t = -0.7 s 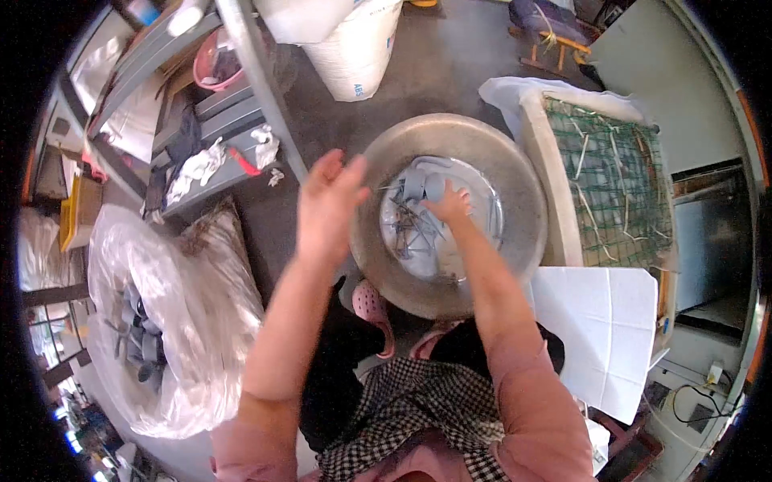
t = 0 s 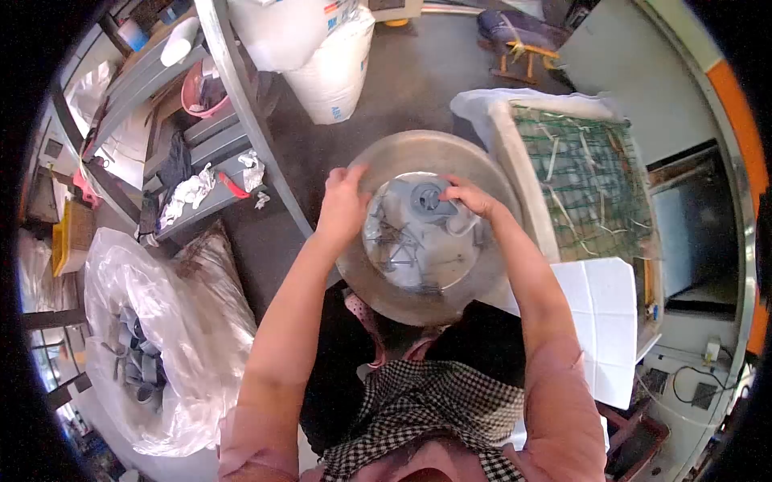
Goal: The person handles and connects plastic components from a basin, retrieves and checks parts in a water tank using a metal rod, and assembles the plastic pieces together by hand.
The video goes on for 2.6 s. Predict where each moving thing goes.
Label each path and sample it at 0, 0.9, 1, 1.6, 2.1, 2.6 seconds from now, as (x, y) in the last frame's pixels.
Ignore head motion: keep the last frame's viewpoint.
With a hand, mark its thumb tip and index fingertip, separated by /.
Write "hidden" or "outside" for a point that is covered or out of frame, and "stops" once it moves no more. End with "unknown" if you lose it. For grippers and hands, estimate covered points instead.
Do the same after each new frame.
gray molded plastic parts on sprue: (431, 199) (486, 223) (476, 225) (470, 232) (478, 253) (477, 241)
left hand: (368, 198)/(363, 168) (485, 285)/(488, 234) (489, 292)/(492, 252) (474, 297)/(459, 271) (475, 314)/(460, 293) (471, 307)/(457, 282)
right hand: (443, 193)/(438, 177) (545, 208)/(517, 193) (533, 209)/(504, 199) (451, 260)/(483, 206) (466, 267)/(475, 232) (460, 257)/(483, 226)

